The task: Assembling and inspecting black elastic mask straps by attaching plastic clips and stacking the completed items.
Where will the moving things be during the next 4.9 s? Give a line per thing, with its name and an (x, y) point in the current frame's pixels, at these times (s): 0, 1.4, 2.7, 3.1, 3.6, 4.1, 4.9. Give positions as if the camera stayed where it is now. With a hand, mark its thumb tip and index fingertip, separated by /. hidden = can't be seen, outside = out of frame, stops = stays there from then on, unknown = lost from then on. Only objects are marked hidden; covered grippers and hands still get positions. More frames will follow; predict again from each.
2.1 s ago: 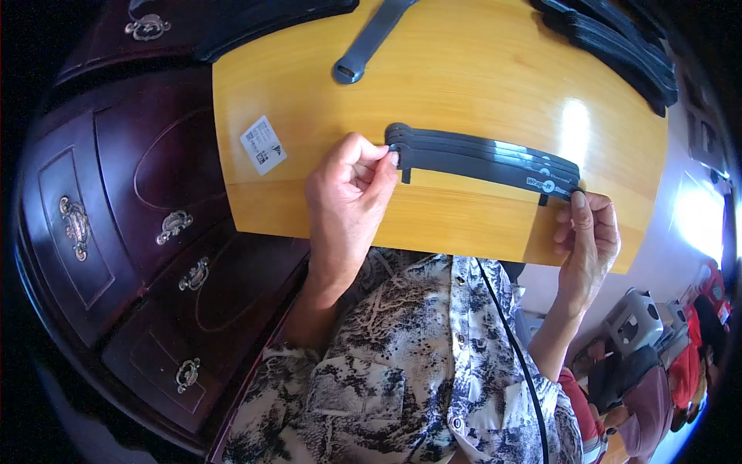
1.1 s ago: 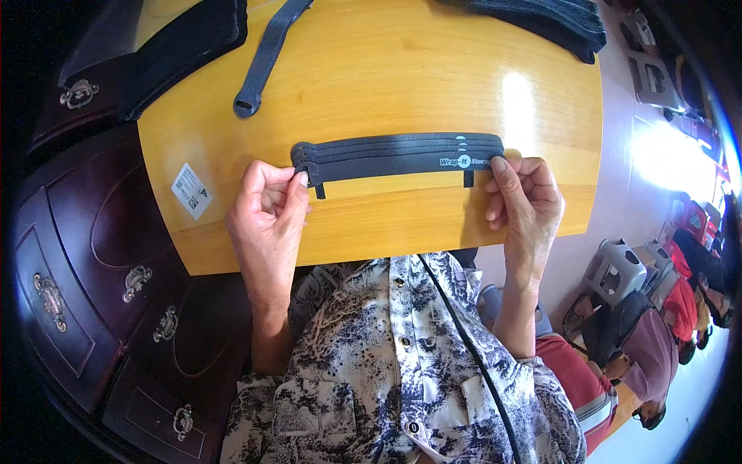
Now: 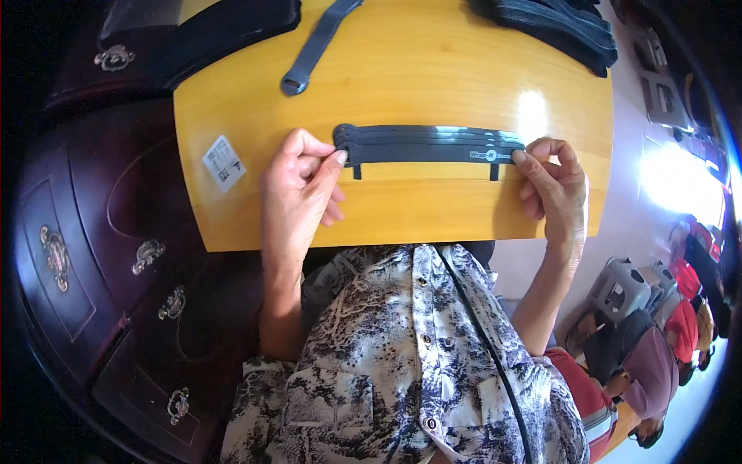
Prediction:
gray hook-and-loop strap: (427, 153) (453, 161) stops
bunch of gray hook-and-loop straps: (326, 27) (326, 27) (420, 77) (421, 79) (427, 77) (413, 79) (419, 66)
left hand: (346, 153)/(331, 160) (320, 93)/(294, 67) (406, 163)/(411, 121) (416, 165)/(429, 124) (423, 163)/(439, 123) (426, 161)/(419, 120) (372, 146)/(384, 115)
right hand: (522, 152)/(536, 156) (533, 137)/(517, 140) (429, 170)/(433, 154) (443, 173)/(441, 158) (445, 168)/(448, 152) (432, 155)/(447, 155) (379, 176)/(393, 101)

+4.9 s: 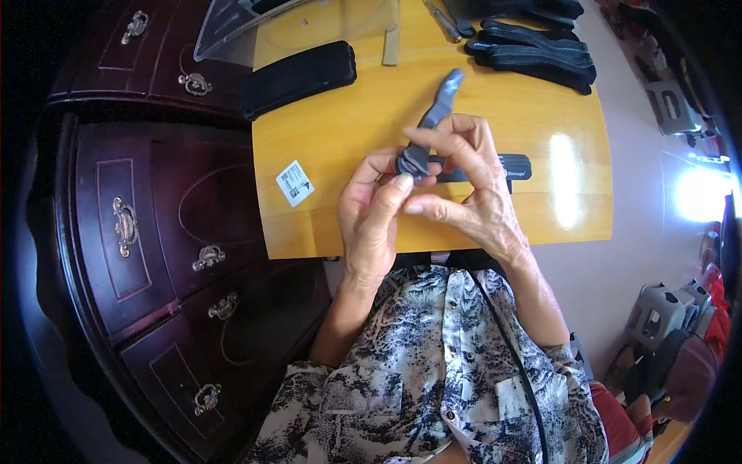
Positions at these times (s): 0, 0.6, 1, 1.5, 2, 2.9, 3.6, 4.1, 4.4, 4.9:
bunch of gray hook-and-loop straps: (434, 116) (464, 166) (411, 122) (416, 125) (419, 128) (418, 133) (419, 137) (415, 136) stops
gray hook-and-loop strap: hidden (577, 97) (569, 118) (554, 136) (550, 123) (542, 122) stops
left hand: (404, 176)/(412, 156) (375, 229)/(384, 206) (360, 189)/(367, 178) (377, 188)/(382, 172) (391, 195)/(395, 182) (417, 204)/(408, 194) (427, 208)/(416, 197) (422, 208)/(411, 197) (421, 209)/(410, 198) (418, 208)/(406, 193)
right hand: (409, 198)/(417, 143) (618, 76)/(604, 68) (620, 115)/(610, 111) (590, 133)/(604, 129) (587, 130)/(610, 126) (438, 203)/(439, 191) (445, 205)/(446, 195) (441, 205)/(443, 196) (438, 205)/(442, 194) (426, 199)/(435, 193)

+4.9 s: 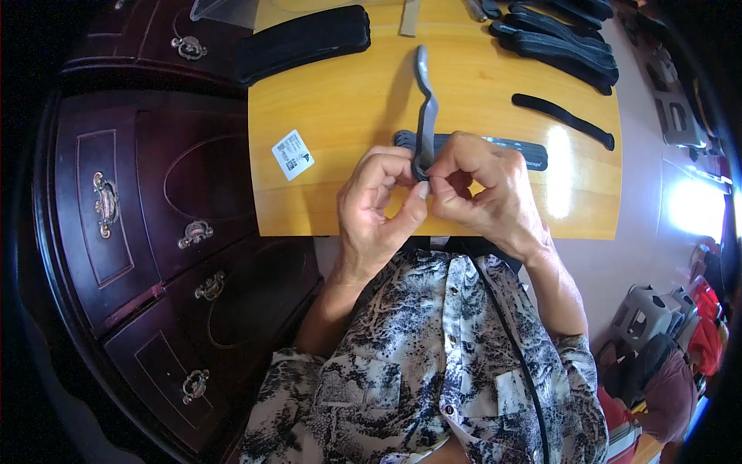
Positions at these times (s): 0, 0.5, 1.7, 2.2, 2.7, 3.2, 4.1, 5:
bunch of gray hook-and-loop straps: (428, 111) (427, 112) (405, 71) (381, 68) stops
gray hook-and-loop strap: hidden hidden hidden (480, 215) (441, 211) (458, 203) (463, 177) (463, 178)
left hand: (428, 189)/(417, 173) (394, 172)/(401, 158) (372, 124)/(376, 124) (452, 224)/(445, 172) (417, 205)/(440, 190) (409, 194)/(417, 183) (390, 178)/(392, 162) (390, 180)/(382, 180)
right hand: (438, 180)/(448, 175) (418, 166)/(426, 158) unknown

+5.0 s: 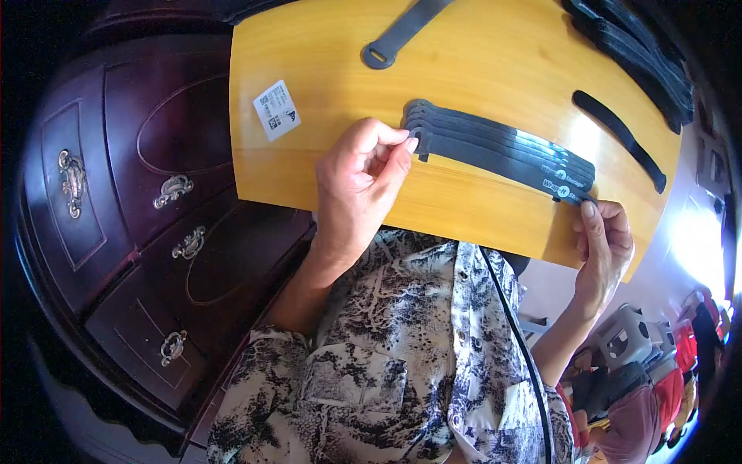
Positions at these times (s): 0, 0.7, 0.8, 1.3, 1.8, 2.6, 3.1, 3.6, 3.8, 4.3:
left hand: (411, 147)/(401, 146) (414, 144)/(403, 145) (414, 144)/(403, 145) (415, 144)/(402, 144) (417, 141)/(406, 138) (415, 142)/(401, 151) (413, 141)/(403, 148) (420, 141)/(402, 139) (421, 140)/(402, 136) (468, 160)/(469, 151)

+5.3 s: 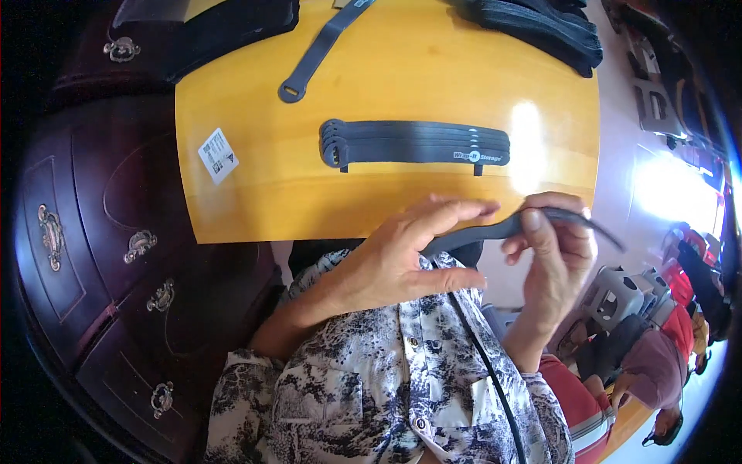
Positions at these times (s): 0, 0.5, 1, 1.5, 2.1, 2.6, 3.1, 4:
gray hook-and-loop strap: (516, 223) (428, 185) (426, 176) (424, 174) (421, 170) (422, 168) (417, 166) (416, 167)
left hand: (474, 262)/(482, 215) (351, 190)/(352, 175) (334, 180)/(335, 163) (337, 172)/(329, 165) (337, 166)/(328, 167) (340, 165)/(329, 166) (334, 165)/(320, 163) (332, 166)/(319, 165)
right hand: (532, 208)/(535, 193) (483, 190)/(483, 183) (508, 184)/(502, 184) (513, 184)/(517, 191) (515, 179)/(516, 187) (517, 176)/(517, 185) (509, 172)/(510, 181) (503, 167)/(508, 183)

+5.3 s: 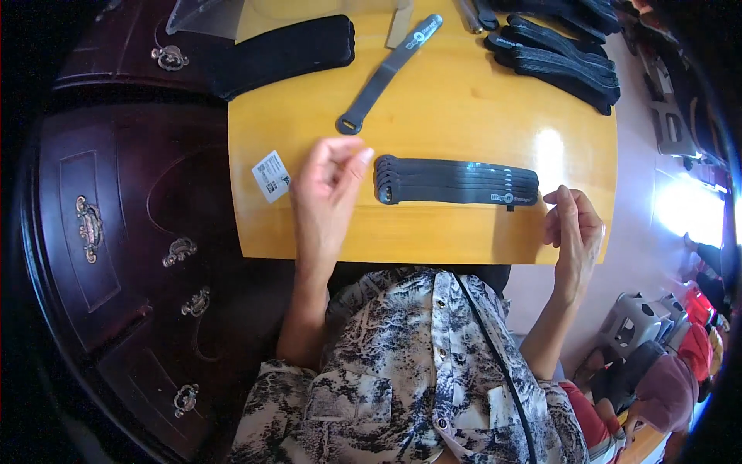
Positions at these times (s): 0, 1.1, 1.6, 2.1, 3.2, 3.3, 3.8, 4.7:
bunch of gray hook-and-loop straps: (385, 72) (416, 109) (435, 120) (439, 116) (435, 102) (427, 98) (445, 128) (395, 100)
left hand: (377, 155)/(369, 148) (403, 168)/(399, 152) (423, 186)/(423, 170) (425, 183)/(421, 167) (406, 168)/(405, 159) (414, 167)/(413, 158) (412, 195)/(412, 189) (345, 183)/(342, 175)
right hand: (565, 188)/(547, 202) (428, 171)/(430, 159) (450, 188)/(450, 176) (443, 182)/(452, 176) (420, 183)/(430, 155) (427, 175)/(431, 155) (489, 60)/(483, 69) (631, 20)/(616, 16)

